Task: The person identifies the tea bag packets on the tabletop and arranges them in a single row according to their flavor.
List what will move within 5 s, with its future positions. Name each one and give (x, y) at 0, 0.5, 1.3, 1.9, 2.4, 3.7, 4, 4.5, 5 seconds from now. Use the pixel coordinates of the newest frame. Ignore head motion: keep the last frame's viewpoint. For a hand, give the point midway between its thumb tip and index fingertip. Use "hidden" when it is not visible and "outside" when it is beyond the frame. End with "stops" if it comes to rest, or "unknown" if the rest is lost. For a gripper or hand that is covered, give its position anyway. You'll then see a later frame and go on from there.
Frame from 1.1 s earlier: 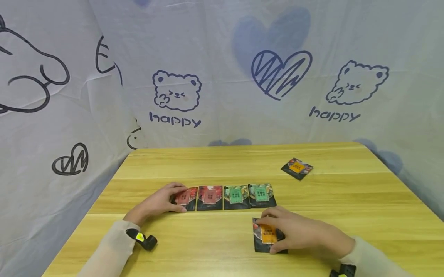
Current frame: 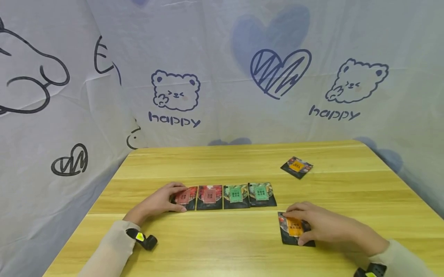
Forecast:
orange-label black tea packet: (296, 229) (298, 219) (293, 206) (292, 200) (290, 196) stops
right hand: (283, 224) (286, 214) (282, 200) (280, 196) (278, 192) (280, 178) (283, 172) (285, 166) (284, 163)

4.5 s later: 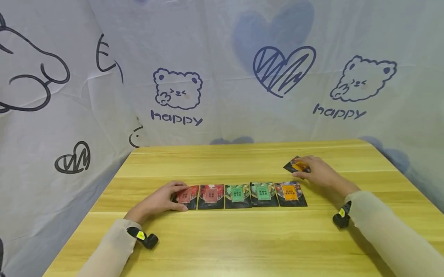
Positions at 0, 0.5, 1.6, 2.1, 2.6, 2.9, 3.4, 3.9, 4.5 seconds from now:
orange-label black tea packet: (300, 166) (299, 166) (307, 168) (315, 173) (320, 179) (320, 183) (320, 190) stops
right hand: (288, 166) (287, 163) (294, 165) (301, 170) (305, 177) (305, 181) (306, 187) (305, 190) (303, 191)

